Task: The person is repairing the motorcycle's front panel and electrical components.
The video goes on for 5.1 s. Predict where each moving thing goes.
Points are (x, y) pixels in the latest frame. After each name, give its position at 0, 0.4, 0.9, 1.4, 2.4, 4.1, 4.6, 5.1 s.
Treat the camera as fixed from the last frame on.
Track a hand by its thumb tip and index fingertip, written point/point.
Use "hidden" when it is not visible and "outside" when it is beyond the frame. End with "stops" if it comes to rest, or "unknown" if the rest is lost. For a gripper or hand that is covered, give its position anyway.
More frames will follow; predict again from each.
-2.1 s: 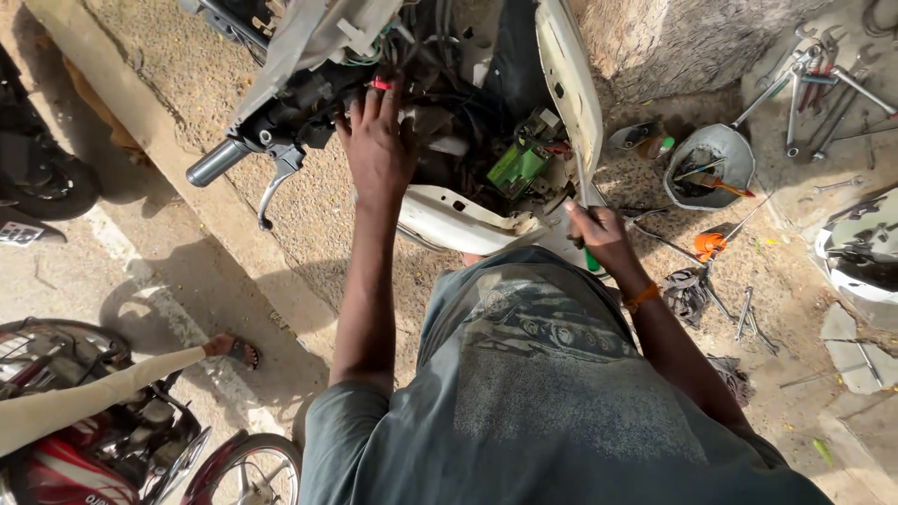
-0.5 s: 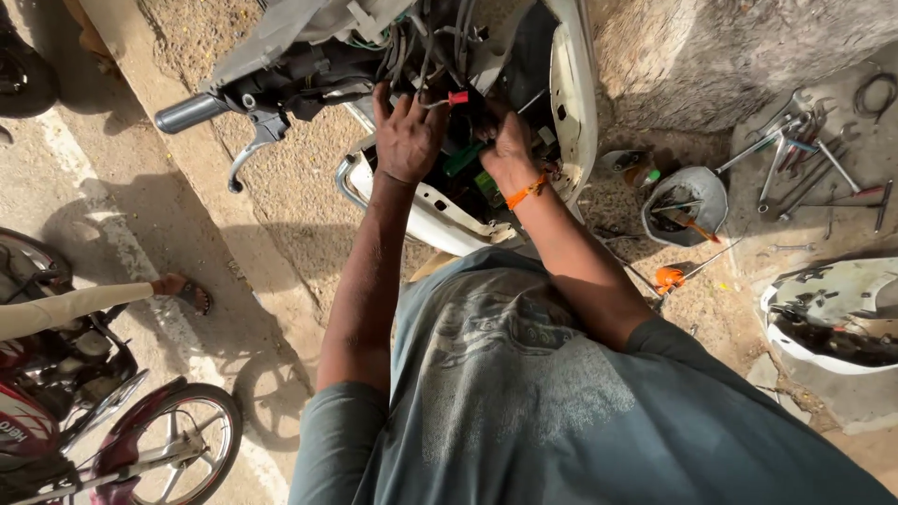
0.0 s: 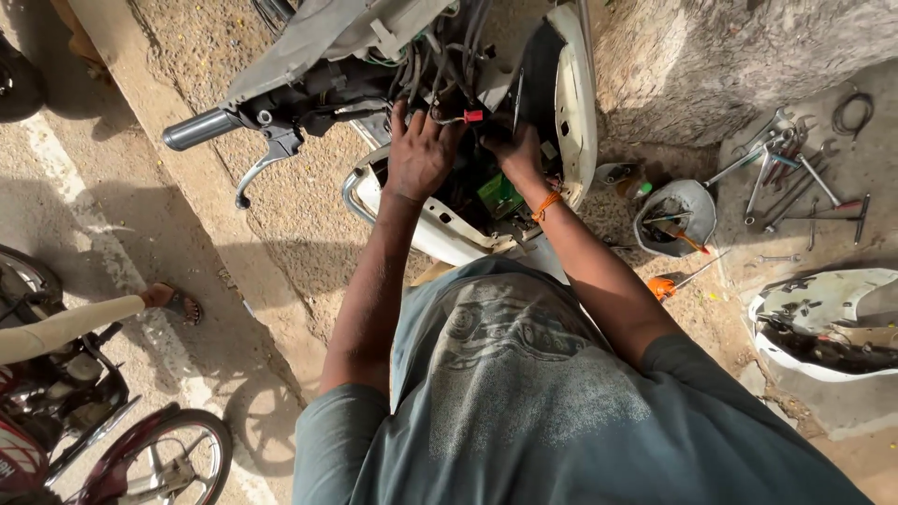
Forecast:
green-handled screwdriver: (515, 133) (512, 140) (508, 139) (522, 135) (233, 122) (469, 167) hidden hidden
metal pliers: hidden hidden hidden hidden hidden (696, 268) (696, 268) (749, 295)
scooter handlebar with grey speedometer cowl: (344, 21) (344, 21) (344, 21) (344, 21) (331, 7) hidden hidden hidden
left hand: (456, 130)/(457, 115) (461, 126)/(450, 123) (459, 131)/(449, 120) (451, 130)/(441, 120) (259, 122)/(222, 111) (477, 166)/(471, 159) unknown
right hand: (484, 138)/(485, 123) (490, 125)/(487, 124) (492, 115)/(492, 117) (501, 128)/(506, 132) (405, 39)/(403, 28) (575, 301)/(582, 295) (606, 376)/(613, 386) (612, 381)/(614, 384)

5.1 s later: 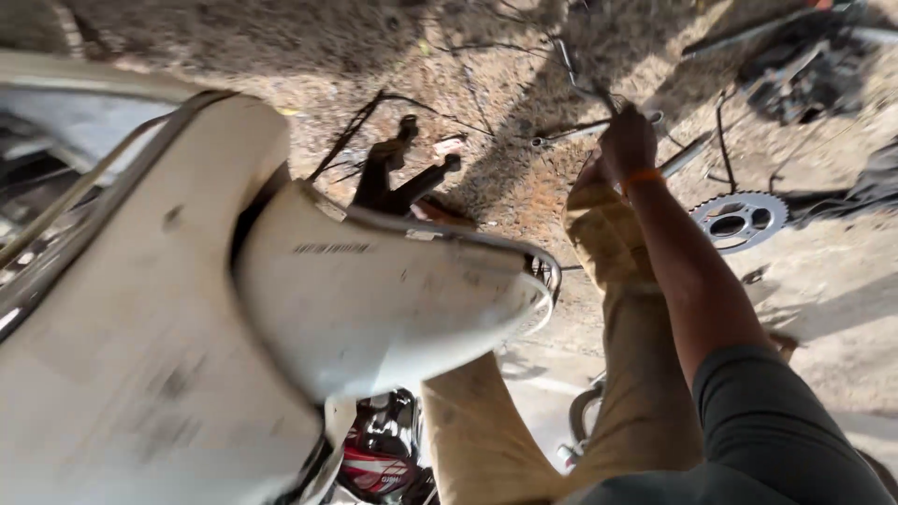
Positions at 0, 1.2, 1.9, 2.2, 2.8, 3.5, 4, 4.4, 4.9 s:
metal pliers: (606, 104) outside outside outside outside outside outside outside outside
left hand: (203, 473)/(176, 467) outside outside outside outside outside outside outside outside
right hand: (615, 123)/(622, 116) outside outside outside outside outside outside outside outside

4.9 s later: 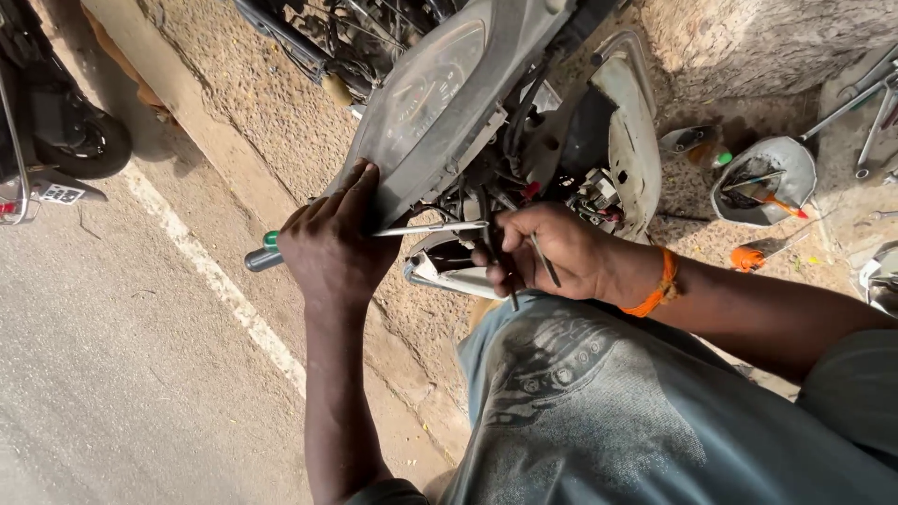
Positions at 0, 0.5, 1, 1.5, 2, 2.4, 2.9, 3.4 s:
green-handled screwdriver: (376, 233) (378, 241) (379, 240) (374, 244) (387, 246) (383, 260) (391, 262) (426, 361)
metal pliers: (505, 236) (510, 234) (520, 225) (512, 231) (471, 244) (477, 261) (472, 284) (471, 330)
scooter handlebar with grey speedometer cowl: (449, 95) (458, 89) (463, 90) (457, 95) (455, 98) (449, 126) (451, 153) (425, 166)
left hand: (399, 189)/(373, 165) (402, 191)/(379, 170) (415, 197)/(378, 169) (410, 200)/(373, 171) (405, 199)/(375, 170) (404, 210)/(374, 187) (425, 237)/(378, 210) (418, 328)/(397, 316)
right hand: (507, 241)/(487, 244) (533, 250)/(484, 224) (545, 232)/(489, 215) (523, 237)/(487, 239) (479, 241)/(446, 240) (477, 284)/(465, 243) (471, 268)/(452, 266) (464, 357)/(461, 356)

